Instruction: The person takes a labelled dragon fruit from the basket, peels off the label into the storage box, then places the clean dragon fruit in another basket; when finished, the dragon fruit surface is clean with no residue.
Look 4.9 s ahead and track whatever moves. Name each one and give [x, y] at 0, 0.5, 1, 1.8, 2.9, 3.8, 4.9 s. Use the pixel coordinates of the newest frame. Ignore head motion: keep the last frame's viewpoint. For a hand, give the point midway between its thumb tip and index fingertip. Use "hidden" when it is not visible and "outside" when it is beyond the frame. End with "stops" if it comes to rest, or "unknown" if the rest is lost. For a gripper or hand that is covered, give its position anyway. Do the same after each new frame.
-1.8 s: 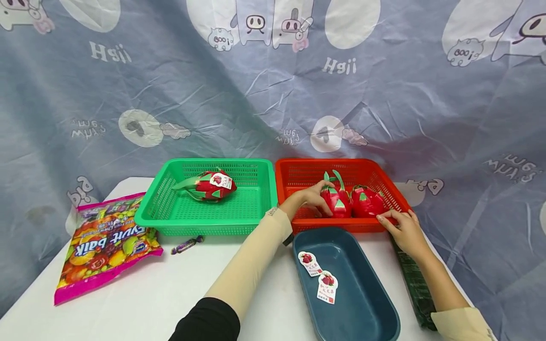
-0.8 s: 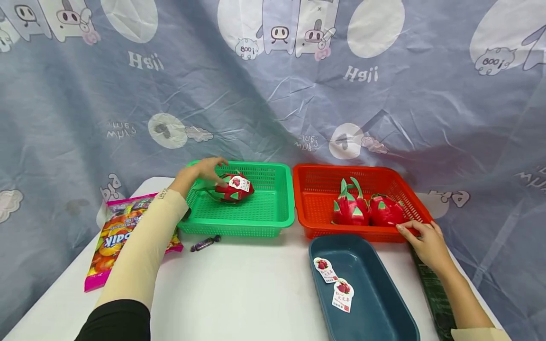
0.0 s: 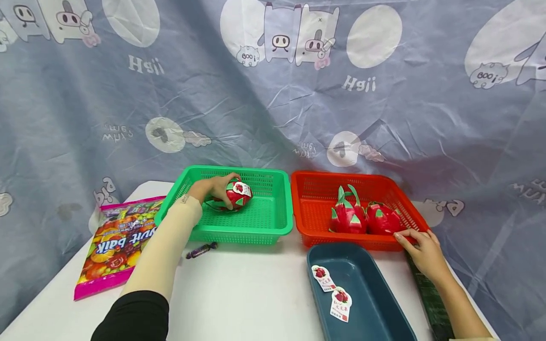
red dragon fruit with green leaves: [236, 193] [259, 168] [277, 234] [285, 250] [294, 253] [296, 253] [299, 257]
white dragon fruit label: [242, 189] [262, 164] [282, 230] [292, 248] [309, 243] [330, 236] [336, 239]
left hand: [242, 193] [264, 170] [283, 233] [295, 251] [301, 253] [304, 254] [307, 258]
right hand: [403, 236] [404, 236] [392, 240] [295, 262] [328, 245] [356, 239] [365, 238]

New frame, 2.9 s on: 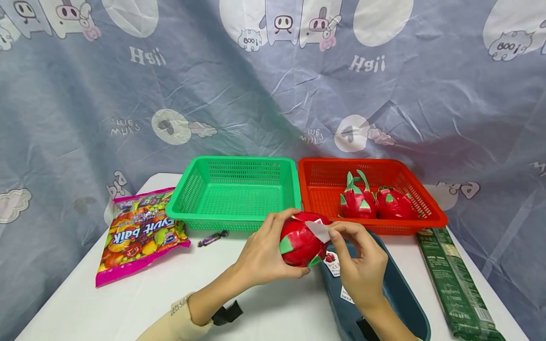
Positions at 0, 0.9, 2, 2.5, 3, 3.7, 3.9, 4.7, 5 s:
red dragon fruit with green leaves: [304, 240] [306, 239] [309, 243] [313, 246] [309, 243] [298, 231] stops
white dragon fruit label: [318, 229] [339, 222] [346, 224] [351, 225] [404, 212] [376, 269] [372, 275] [370, 287] [363, 297]
right hand: [338, 231] [366, 224] [376, 223] [379, 220] [420, 214] [386, 261] [388, 272] [382, 286] [372, 295]

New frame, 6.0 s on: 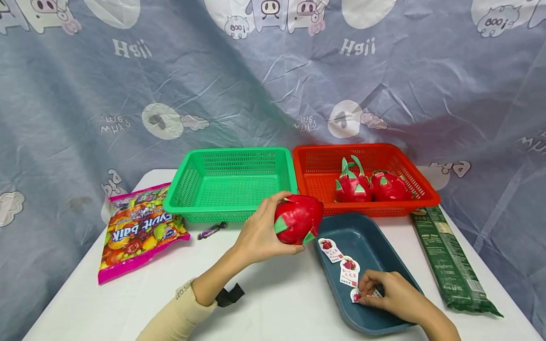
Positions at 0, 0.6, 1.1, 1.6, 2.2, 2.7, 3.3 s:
red dragon fruit with green leaves: [299, 220] [295, 216] [309, 190] [323, 149] [325, 167] [325, 169] [323, 178]
left hand: [304, 220] [301, 216] [316, 188] [328, 146] [333, 163] [330, 165] [333, 171]
right hand: [367, 298] [366, 278] [428, 210] [425, 203] [423, 206] stops

